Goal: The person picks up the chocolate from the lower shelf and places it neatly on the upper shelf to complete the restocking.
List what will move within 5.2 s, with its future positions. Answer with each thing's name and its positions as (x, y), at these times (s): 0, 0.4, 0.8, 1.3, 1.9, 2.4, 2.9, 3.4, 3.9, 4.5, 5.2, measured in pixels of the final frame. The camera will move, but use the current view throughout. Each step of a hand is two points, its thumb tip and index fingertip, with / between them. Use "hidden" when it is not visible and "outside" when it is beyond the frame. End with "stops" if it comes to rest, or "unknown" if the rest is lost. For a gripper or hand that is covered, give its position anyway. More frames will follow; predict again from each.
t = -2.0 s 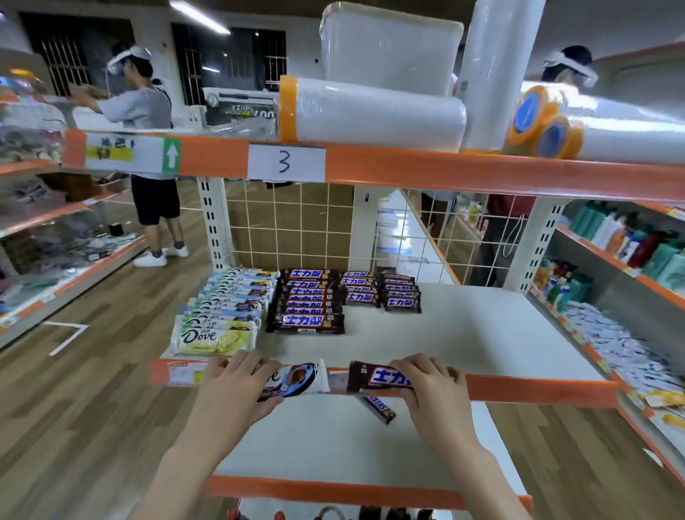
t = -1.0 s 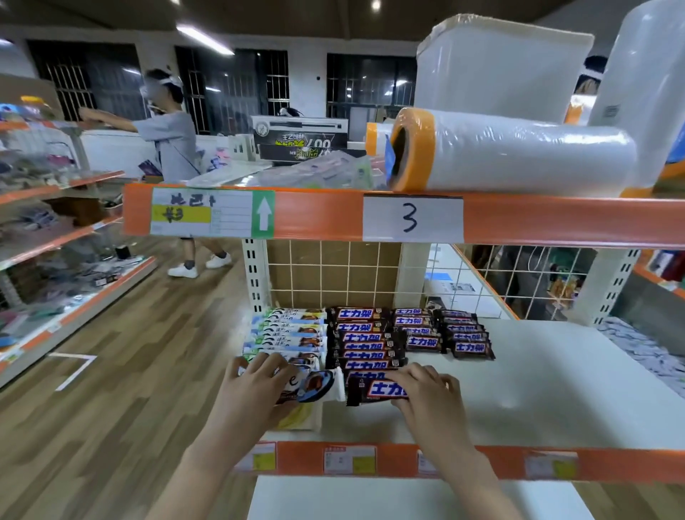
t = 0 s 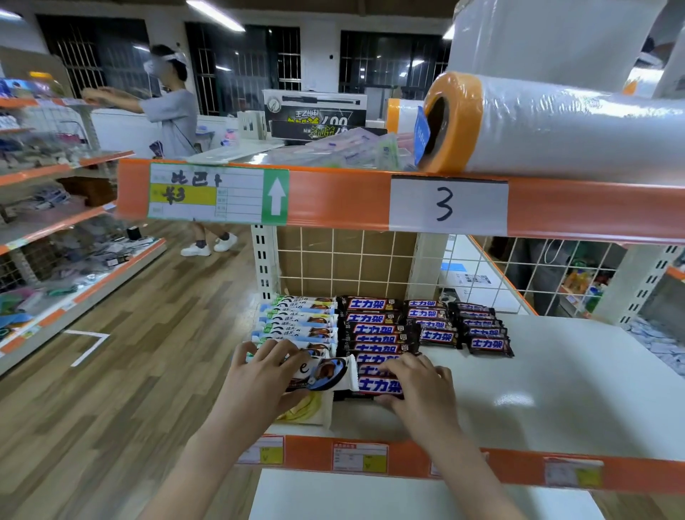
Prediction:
white and blue Dove chocolate bar: (300, 374) (291, 381) (286, 399) (284, 413) (277, 405) (272, 406) stops
brown Snickers bar: (452, 463) (452, 463) (452, 463) (452, 463) (452, 463) (452, 463) (452, 463) (452, 463) (452, 463) (452, 463) (442, 475)
left hand: (301, 399)/(304, 361) (291, 404)/(293, 370) (281, 424)/(281, 389) (275, 429)/(277, 396) (308, 435)/(314, 402) (452, 513)/(455, 471) outside outside outside (422, 489)/(417, 473) (418, 473)/(407, 453)
right hand: (370, 388)/(374, 358) (356, 382)/(358, 360) (352, 398)/(348, 380) (348, 403)/(342, 384) (395, 424)/(385, 404) (564, 506)/(548, 476) outside outside outside (452, 489)/(448, 472) (454, 470)/(452, 470)

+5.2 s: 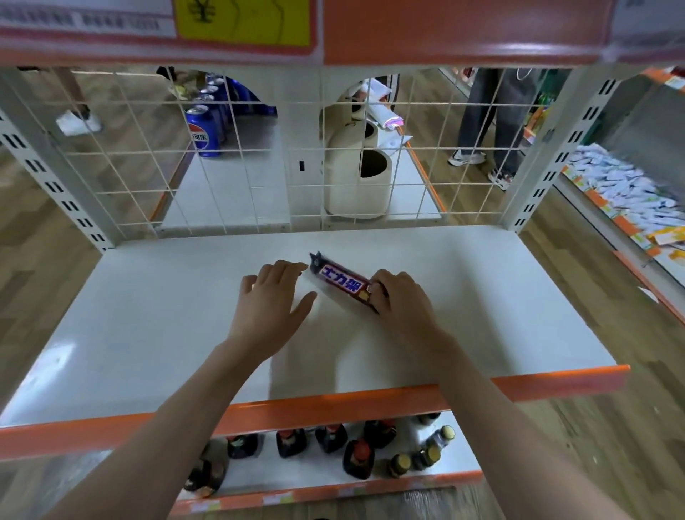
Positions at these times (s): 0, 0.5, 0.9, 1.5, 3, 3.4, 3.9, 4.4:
brown Snickers bar: (346, 282) (338, 304) (335, 312) (376, 330) hidden hidden outside outside
left hand: (313, 291)/(302, 271) (315, 318)/(308, 284) (307, 327)/(305, 307) (292, 381)/(268, 305) unknown
right hand: (374, 282)/(374, 286) (370, 289)/(367, 287) (342, 313)/(341, 291) (402, 396)/(400, 328) unknown

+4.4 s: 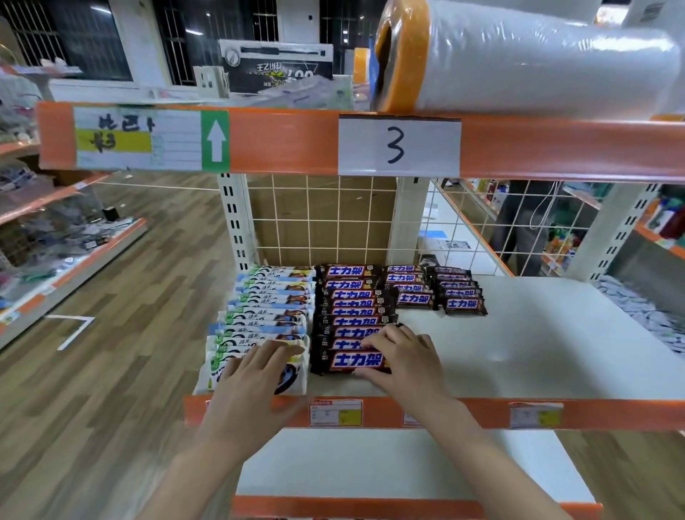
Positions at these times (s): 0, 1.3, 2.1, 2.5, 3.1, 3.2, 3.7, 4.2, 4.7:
left hand: (314, 394)/(301, 354) (269, 381)/(275, 359) (237, 293)/(234, 274) (233, 293)/(236, 280) (257, 317)/(239, 281) (256, 309)/(238, 277) (256, 307)/(246, 277) (247, 290)/(239, 272) (260, 291)/(258, 276)
right hand: (353, 362)/(359, 337) (353, 370)/(357, 350) (275, 313)/(294, 283) (273, 318)/(299, 286) (261, 315)/(294, 288) (267, 318)/(297, 283) (272, 316)/(294, 281) (278, 298)/(299, 275) (272, 298)/(292, 281)

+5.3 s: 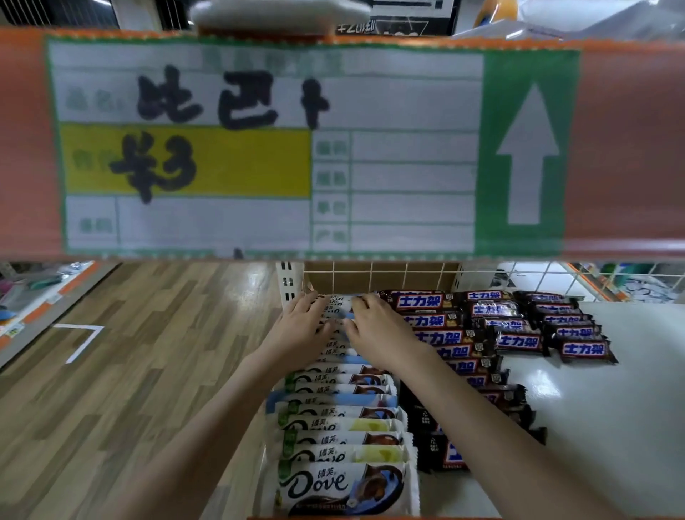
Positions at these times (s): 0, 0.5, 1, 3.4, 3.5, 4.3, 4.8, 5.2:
left hand: (333, 316)/(331, 290) (327, 324)/(317, 289) (318, 345)/(297, 310) unknown
right hand: (344, 316)/(352, 299) (342, 328)/(350, 294) (356, 349)/(367, 310) (412, 428)/(396, 418) (413, 431)/(397, 421) (368, 442)/(368, 402) (365, 377)/(381, 334) (359, 377)/(366, 343)

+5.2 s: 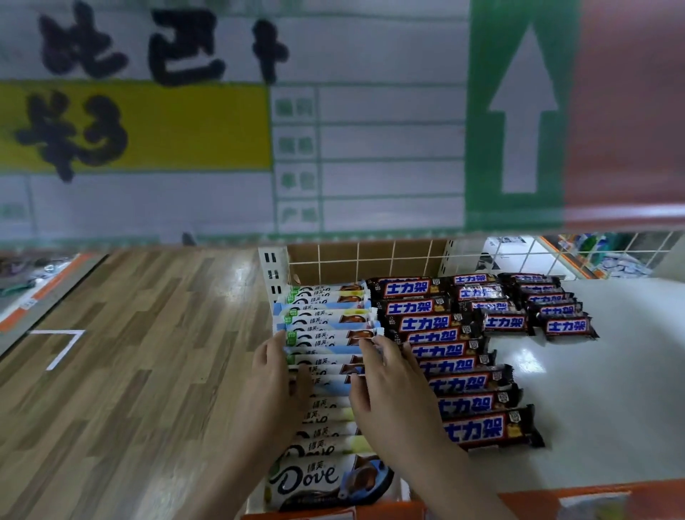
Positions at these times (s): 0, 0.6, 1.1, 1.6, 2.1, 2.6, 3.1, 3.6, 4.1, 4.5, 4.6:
left hand: (305, 361)/(287, 324) (319, 328)/(297, 301) (378, 351)/(355, 308) (492, 394)/(457, 331) (461, 337)/(442, 298) (442, 325)/(422, 299) (444, 305)/(433, 280) (454, 327)/(434, 298) (460, 337)/(444, 305) unknown
right hand: (350, 367)/(355, 333) (332, 336)/(348, 307) (435, 340)/(435, 307) (480, 373)/(489, 332) (471, 340)/(467, 302) (463, 345)/(455, 309) (461, 344)/(455, 309) (456, 356)/(462, 309) (469, 353)/(468, 311) (477, 375)/(485, 329) (474, 374)/(484, 329)

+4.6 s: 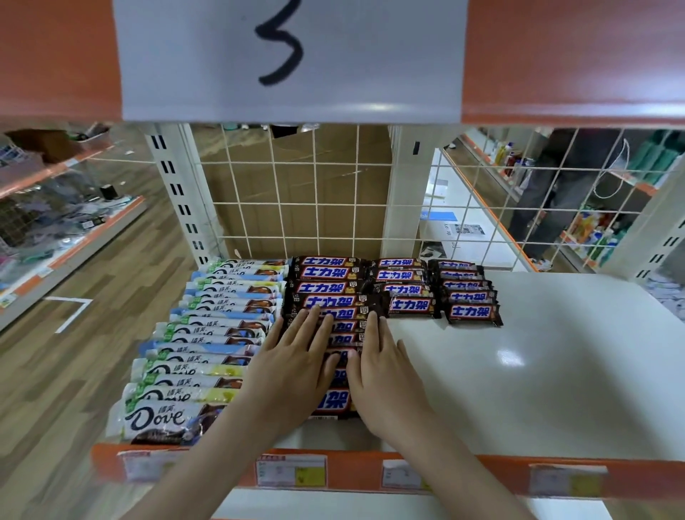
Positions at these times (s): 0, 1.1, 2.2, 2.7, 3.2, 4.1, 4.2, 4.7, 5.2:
left hand: (331, 359)/(332, 301) (360, 355)/(340, 346) (419, 308)/(403, 270) (420, 311)/(402, 270) (413, 320)/(409, 285) (478, 332)/(467, 286) (479, 331)/(469, 288) (478, 321)/(464, 281) (485, 327)/(456, 273)
right hand: (348, 345)/(373, 306) (372, 349)/(395, 313) (407, 275)/(408, 248) (406, 282)/(401, 257) (429, 323)/(424, 307) (489, 341)/(489, 323) (488, 337)/(487, 323) (481, 332)/(476, 326) (484, 301)/(475, 272)

